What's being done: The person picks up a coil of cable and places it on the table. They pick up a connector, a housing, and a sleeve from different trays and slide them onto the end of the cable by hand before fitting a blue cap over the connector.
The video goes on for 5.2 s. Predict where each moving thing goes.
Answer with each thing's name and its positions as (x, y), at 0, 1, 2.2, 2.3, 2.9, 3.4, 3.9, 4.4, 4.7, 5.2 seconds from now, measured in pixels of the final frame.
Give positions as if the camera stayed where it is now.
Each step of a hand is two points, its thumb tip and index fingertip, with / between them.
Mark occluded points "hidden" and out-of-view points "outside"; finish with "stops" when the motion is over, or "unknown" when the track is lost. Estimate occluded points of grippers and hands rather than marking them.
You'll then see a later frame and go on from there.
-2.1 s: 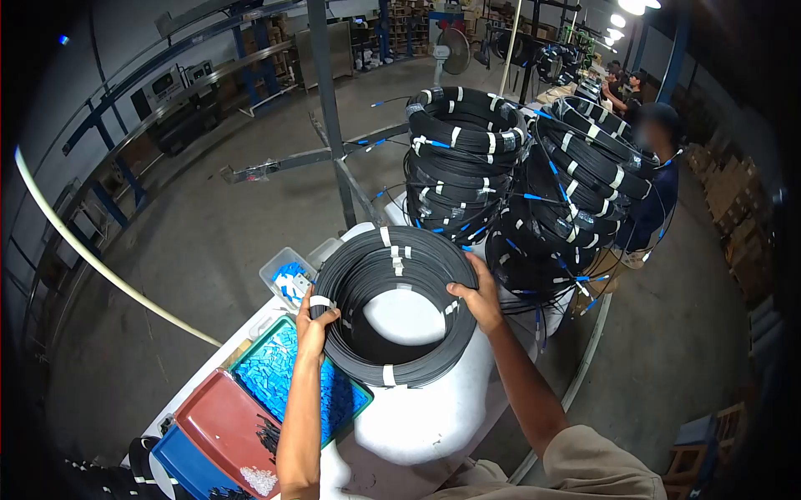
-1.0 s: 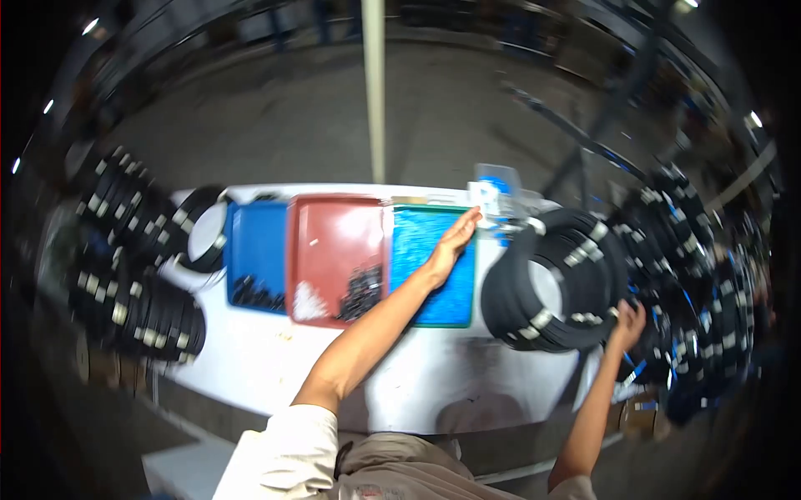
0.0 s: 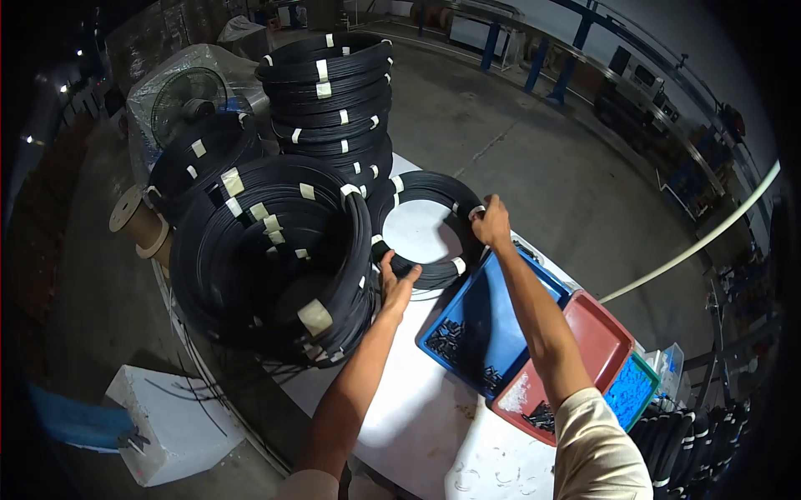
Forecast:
black cable coil with white tape: (425, 229) (428, 217) (486, 423) (472, 447) (446, 487) (453, 478) (447, 470) (449, 476) stops
left hand: (419, 268)/(393, 251) (414, 243)/(367, 255) (424, 463)/(403, 410) (413, 479)/(398, 428) (400, 487)/(423, 449) (421, 472)/(450, 440) (399, 429)/(390, 418) (361, 432)/(359, 426) (404, 444)/(407, 439) (429, 439)/(435, 435)
right hand: (473, 212)/(488, 200) (475, 197)/(483, 198) (539, 464)/(533, 451) (516, 487)/(512, 478) outside outside (522, 499)/(520, 498) (520, 446)/(522, 444) (546, 448)/(543, 448) (558, 457)/(555, 456)

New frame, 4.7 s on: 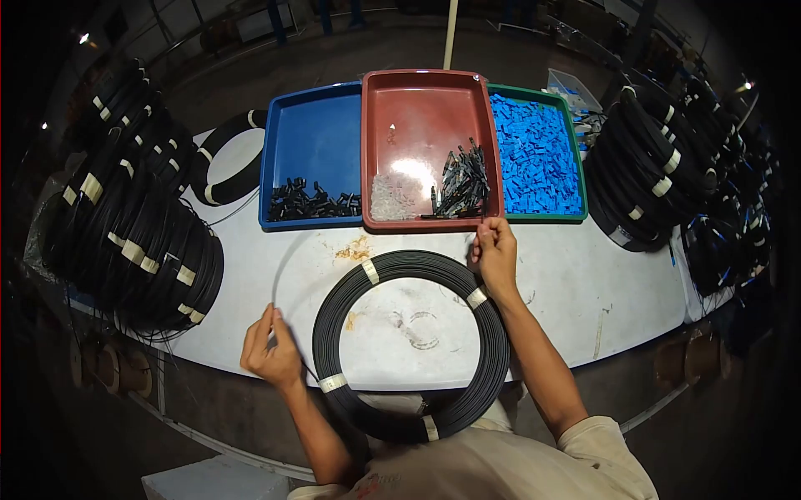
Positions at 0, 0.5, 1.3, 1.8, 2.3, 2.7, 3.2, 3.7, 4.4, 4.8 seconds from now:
black cable coil with white tape: (411, 346) (411, 346) (408, 343) (408, 333) (414, 328) (413, 326) (408, 320) (402, 316) (418, 327) (440, 331)
small black connector boot: hidden hidden hidden hidden hidden hidden hidden hidden (346, 207) (412, 225)
left hand: (274, 314)/(268, 304) (315, 300)/(319, 292) (348, 312)/(341, 277) (386, 274)/(401, 238) (409, 258)/(416, 249) (421, 262)/(425, 237) (275, 198)/(277, 190) (288, 189)/(290, 178) (356, 207)/(347, 202) (407, 233)/(402, 220)
right hand: (479, 225)/(476, 228) (503, 223)/(499, 225) (419, 194)/(429, 187) (393, 171)/(396, 165) (394, 196)/(394, 191) (430, 213)/(428, 211) (420, 225)/(422, 224) (419, 225)/(421, 224) (437, 222)/(438, 220) (458, 223)/(458, 222)

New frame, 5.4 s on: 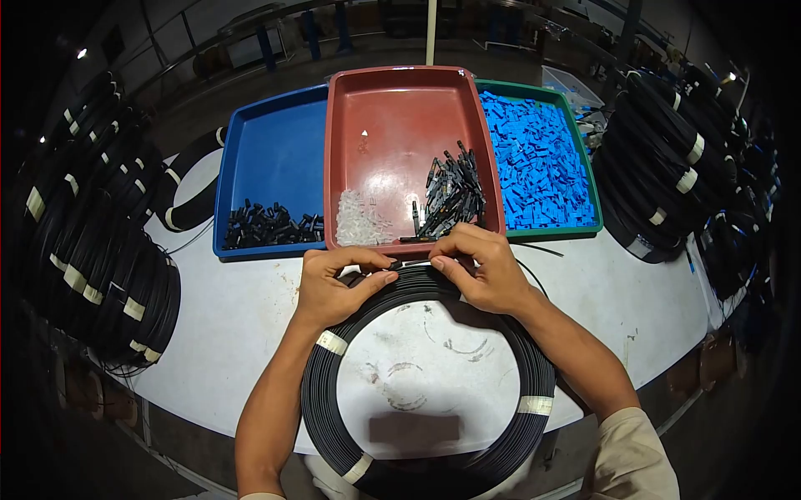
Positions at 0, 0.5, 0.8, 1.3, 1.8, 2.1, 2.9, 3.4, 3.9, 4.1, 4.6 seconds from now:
black cable coil with white tape: (428, 382) (420, 386) (414, 380) (408, 370) (406, 369) (407, 369) (429, 385) (434, 380) stops
small black connector boot: hidden hidden hidden hidden hidden (268, 192) (368, 218) (407, 247) (411, 254) (419, 257) (423, 258)
left hand: (391, 277)/(385, 264) (385, 268)/(379, 257) (270, 219)/(266, 209) (238, 212)/(250, 196) (266, 214)/(273, 206) (262, 207)/(269, 192) (371, 232)/(352, 197) (400, 256)/(391, 237) (402, 258)/(398, 245) (404, 267)/(402, 260) (408, 268)/(407, 253)
right hand: (436, 262)/(438, 258) (439, 262)/(440, 258) (441, 258)/(442, 254) (442, 260)/(444, 259) (439, 262)/(445, 259) (441, 261)/(442, 257) (453, 241)/(456, 240) (448, 249)/(450, 248) (450, 251)/(451, 250) (447, 257)/(448, 254) (443, 262)/(443, 254)

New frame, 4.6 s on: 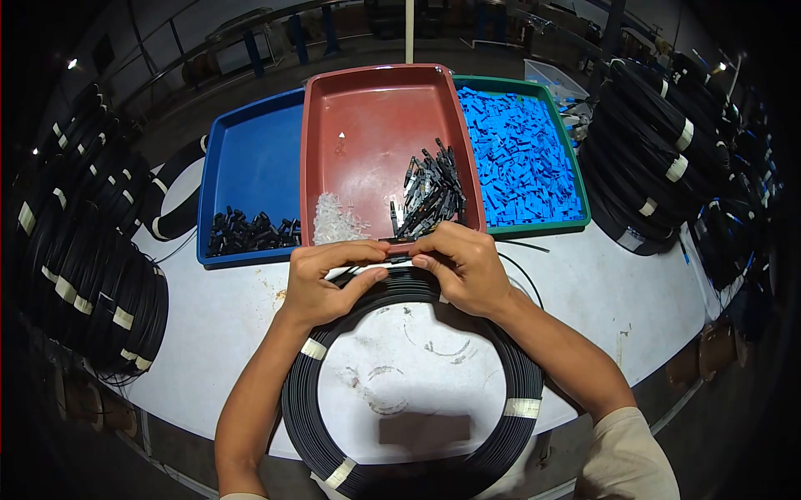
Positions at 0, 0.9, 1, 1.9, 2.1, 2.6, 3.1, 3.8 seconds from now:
black cable coil with white tape: (412, 385) (415, 402) (417, 401) (420, 370) (419, 364) (418, 381) (413, 399) (411, 394)
slim black connector housing: hidden hidden hidden hidden hidden (401, 183) (385, 255) (392, 261)
left hand: (382, 270)/(380, 255) (385, 280)/(385, 270) (381, 277)/(384, 268) (433, 175)/(423, 167) (433, 170)/(423, 163) (401, 176)/(401, 163) (385, 261)/(385, 233) (379, 272)/(379, 251)
right hand: (417, 262)/(417, 254) (406, 282)/(403, 271) (407, 285)/(402, 273) (409, 291)/(402, 283) (407, 290)/(401, 280) (411, 285)/(405, 276) (414, 287)/(397, 275) (420, 258)/(414, 249)

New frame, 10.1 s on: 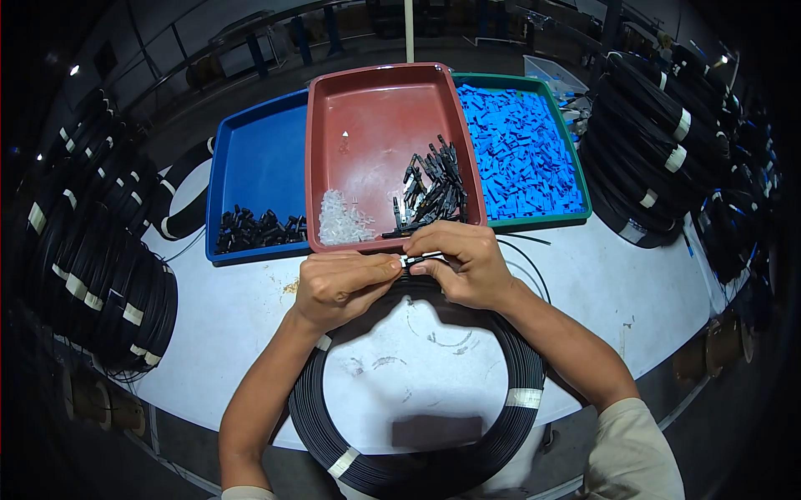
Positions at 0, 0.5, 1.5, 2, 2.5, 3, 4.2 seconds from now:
slim black connector housing: (408, 261) (408, 261) (409, 262) (408, 263) (392, 258) stops
left hand: (394, 276)/(397, 265) (394, 275)/(395, 265) (395, 276)/(396, 263) (394, 275)/(396, 261) (384, 264)/(377, 221) (385, 267)/(375, 212) (370, 260)/(359, 209)
right hand: (416, 266)/(414, 252) (413, 266)/(415, 255) (415, 268)/(415, 252) (413, 271)/(409, 256) (420, 260)/(407, 246) (432, 268)/(398, 259) (416, 268)/(399, 260)

